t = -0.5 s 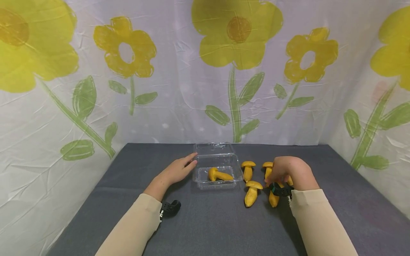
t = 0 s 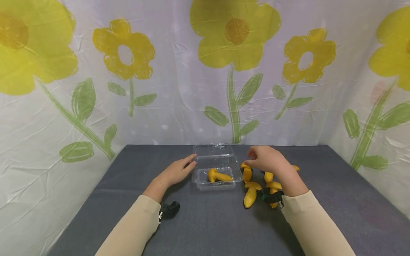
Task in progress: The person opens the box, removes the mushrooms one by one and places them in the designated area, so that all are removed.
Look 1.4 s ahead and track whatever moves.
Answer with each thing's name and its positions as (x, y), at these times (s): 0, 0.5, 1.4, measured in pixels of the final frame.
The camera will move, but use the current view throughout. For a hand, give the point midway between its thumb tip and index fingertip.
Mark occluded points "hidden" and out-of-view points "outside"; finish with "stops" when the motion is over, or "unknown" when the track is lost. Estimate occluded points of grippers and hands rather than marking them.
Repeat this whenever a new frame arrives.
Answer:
right hand: (241, 162) (209, 171) unknown

